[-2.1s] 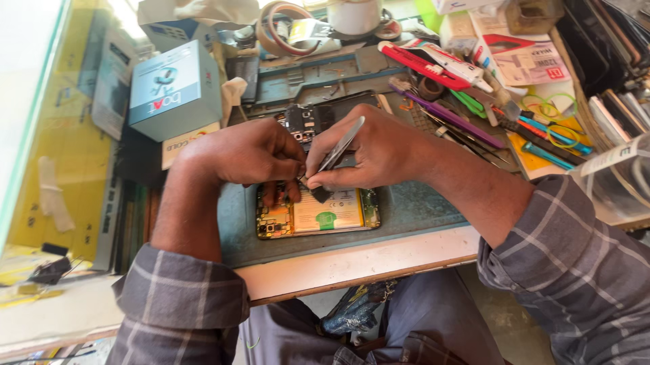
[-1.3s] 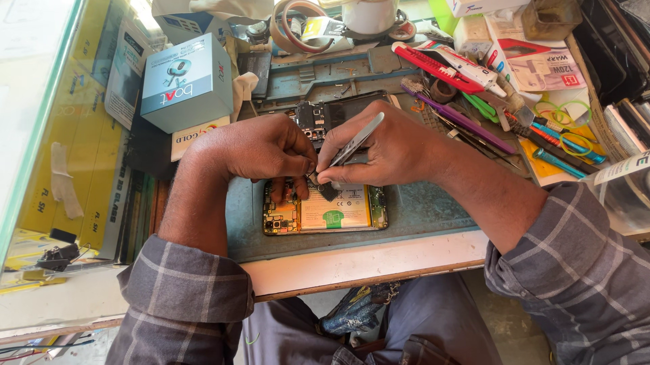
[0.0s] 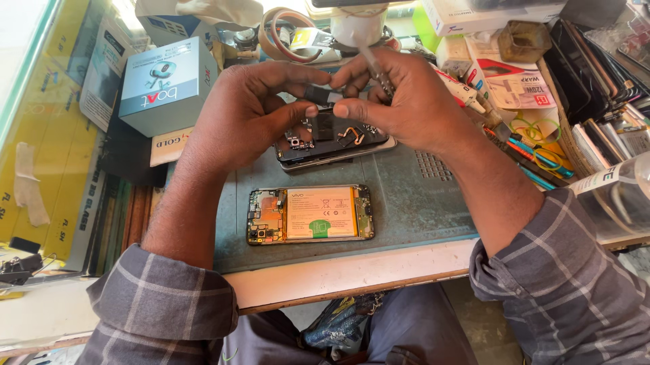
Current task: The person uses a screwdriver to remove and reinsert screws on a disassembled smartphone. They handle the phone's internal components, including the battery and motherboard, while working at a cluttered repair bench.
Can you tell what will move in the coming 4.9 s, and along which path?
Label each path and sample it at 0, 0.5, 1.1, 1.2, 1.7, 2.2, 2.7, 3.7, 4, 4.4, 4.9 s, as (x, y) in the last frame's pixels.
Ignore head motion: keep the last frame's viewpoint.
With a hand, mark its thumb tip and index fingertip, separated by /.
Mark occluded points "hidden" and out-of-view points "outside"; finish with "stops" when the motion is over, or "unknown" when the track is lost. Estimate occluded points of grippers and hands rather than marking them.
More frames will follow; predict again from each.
opened smartphone with exposed battery: (310, 214) (310, 214) (313, 216) (312, 216) (308, 218) (313, 220) (316, 220) (314, 221) (315, 221) (322, 220) (313, 224)
metal tweezers: (379, 74) (382, 63) (370, 155) (368, 156) (367, 158) (373, 173) (375, 175) (375, 174) (381, 165) (398, 157) (412, 190)
small black speaker module: (320, 95) (332, 105) (366, 213) (366, 214) (362, 215) (364, 217) (364, 217) (361, 216) (362, 216) stops
left hand: (311, 110)/(325, 80) (322, 134)/(318, 123) (332, 215)/(300, 189) (338, 227)/(303, 197) (341, 232)/(303, 204) (364, 246)/(318, 193) (365, 242)/(323, 195) (362, 243)/(317, 196) (363, 244)/(321, 192) (361, 244)/(328, 199) (370, 223)/(356, 190)
right hand: (340, 111)/(340, 85) (343, 103)/(340, 79) (365, 200)/(357, 191) (365, 201)/(359, 192) (364, 200)/(358, 187) (366, 205)/(361, 183) (361, 207)/(361, 184) (365, 193)/(360, 184) (373, 198)/(374, 186) (400, 177)/(406, 162) (395, 199)/(397, 174)

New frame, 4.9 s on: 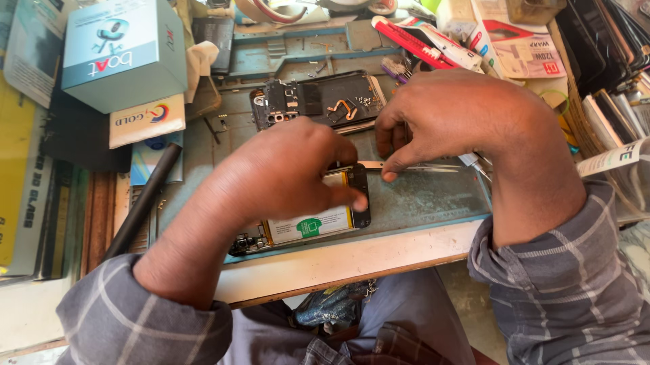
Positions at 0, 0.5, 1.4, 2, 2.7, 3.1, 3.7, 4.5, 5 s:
opened smartphone with exposed battery: (300, 210) (289, 137) (287, 193) (285, 221) (283, 206) (285, 203) (309, 197) (313, 189) (318, 132)
metal tweezers: (408, 167) (405, 167) (405, 167) (405, 167) (402, 168) (425, 116) (423, 110) stops
gray precision screwdriver: (470, 160) (470, 160) (470, 160) (456, 146) (396, 129) (437, 79) (418, 15) (432, 27) (444, 105)
small black speaker module: (361, 197) (338, 92) (349, 174) (346, 216) (340, 195) (342, 199) (366, 182) (368, 174) (352, 92)
left hand: (364, 207)/(347, 168) (331, 74)/(311, 80) (349, 159)/(337, 145) (348, 203)/(363, 189) (340, 182)/(341, 166) (348, 193)/(335, 175) (367, 187)/(359, 156) (368, 171)/(366, 149) (346, 84)/(340, 59)
right hand: (390, 178)/(391, 149) (348, 119)/(370, 129) (388, 99)/(406, 96) (425, 136)/(429, 112) (385, 171)/(397, 149) (413, 116)/(426, 104) (427, 35)/outside (388, 37)/(380, 1) (401, 143)/(377, 127)

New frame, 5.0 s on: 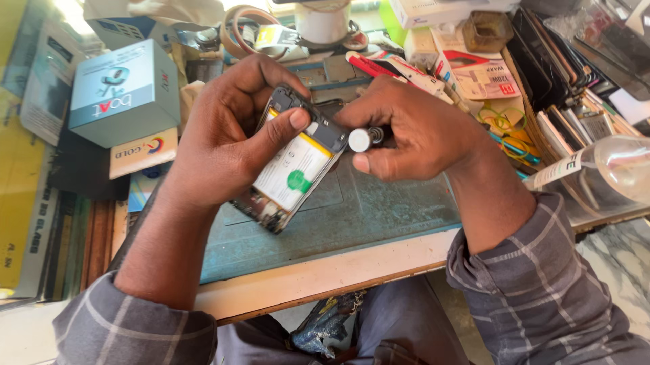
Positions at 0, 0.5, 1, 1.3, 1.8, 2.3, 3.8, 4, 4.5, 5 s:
opened smartphone with exposed battery: (288, 162) (316, 138) (325, 127) (291, 160) (291, 217) (289, 216) (278, 218) stops
gray precision screwdriver: (367, 138) (396, 115) (409, 118) (430, 52) (384, 45) (345, 66) (327, 66) (327, 69) (330, 68) (326, 72)
small black speaker module: (316, 127) (317, 125) (318, 123) (319, 122) (340, 199) (339, 204) (328, 210) stops
left hand: (308, 121)/(303, 100) (317, 132)/(299, 113) (308, 119)/(315, 88) (296, 105)/(308, 89) (340, 182)/(340, 175) (342, 221)/(337, 181) (307, 132)/(297, 122) (304, 127)/(298, 122) stops
right hand: (364, 168)/(345, 154) (348, 132)/(371, 122) (352, 130)/(377, 117) (375, 80)/(378, 78) (386, 22)/(368, 47) (340, 90)/(346, 24) (313, 87)/(337, 27) (312, 90)/(334, 25) (315, 91)/(341, 30) (319, 93)/(337, 22)

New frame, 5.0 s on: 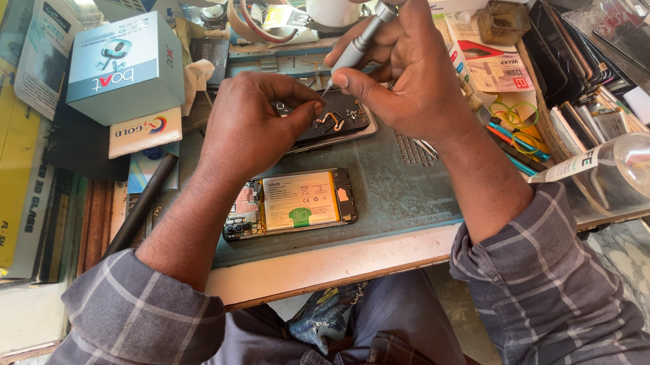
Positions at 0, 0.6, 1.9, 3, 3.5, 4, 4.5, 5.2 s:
gray precision screwdriver: (357, 48) (364, 54) (384, 63) (364, 134) (359, 144) (357, 148) (360, 149) (373, 148)
left hand: (318, 107)/(314, 101) (318, 151)/(307, 135) (341, 195)/(330, 188) (342, 208)/(333, 184) (343, 211)/(334, 176) (342, 212)/(330, 176) (341, 211)/(327, 175) (343, 210)/(332, 178)
right hand: (342, 74)/outside (351, 83)/outside (375, 90)/(378, 63) (364, 163)/(344, 127) (363, 168)/(347, 145) (359, 172)/(339, 148) (368, 170)/(347, 144) (357, 190)/(351, 165)

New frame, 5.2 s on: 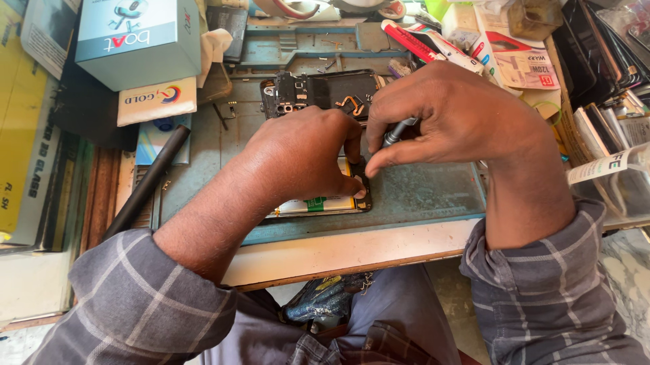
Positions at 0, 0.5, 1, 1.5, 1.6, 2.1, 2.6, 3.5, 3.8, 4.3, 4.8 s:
gray precision screwdriver: (396, 133) (391, 138) (387, 135) (387, 139) stops
right hand: (375, 176)/(371, 149) (387, 169)/(370, 144) (371, 169)/(364, 138) (374, 174)/(358, 151) (369, 174)/(363, 146) (371, 171)/(362, 142) (371, 170)/(360, 143) (371, 174)/(360, 141) (371, 176)/(357, 145) (375, 172)/(358, 153) (377, 176)/(355, 144)

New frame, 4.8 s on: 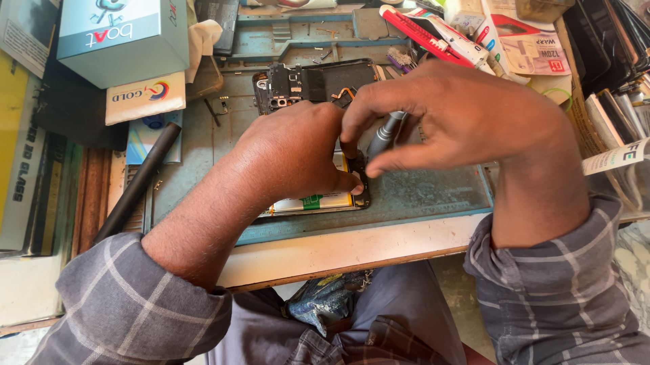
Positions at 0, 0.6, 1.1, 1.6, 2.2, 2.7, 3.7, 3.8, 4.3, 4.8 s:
gray precision screwdriver: (385, 134) (388, 133) (388, 135) (387, 134) (411, 40) (403, 44) (409, 40) (409, 38) (407, 51) (386, 116)
small black speaker module: (360, 181) (360, 181) (360, 181) (360, 181) (360, 181) (360, 181) (360, 181) (360, 179) (348, 160) (348, 160)
left hand: (353, 193)/(341, 150) (350, 193)/(342, 156) (353, 192)/(340, 152) (352, 195)/(344, 156) (356, 206)/(349, 152) (356, 204)/(350, 150) (351, 215)/(346, 154) (353, 212)/(351, 148) (347, 131)/(326, 100) (318, 122)/(320, 112)
right hand: (379, 171)/(355, 137) (370, 167)/(362, 145) (376, 169)/(354, 140) (372, 169)/(356, 139) (379, 58)/(398, 12) (367, 61)/(386, 16) (376, 58)/(393, 18) (376, 55)/(396, 16) (376, 60)/(398, 21) (364, 146)/(362, 113)

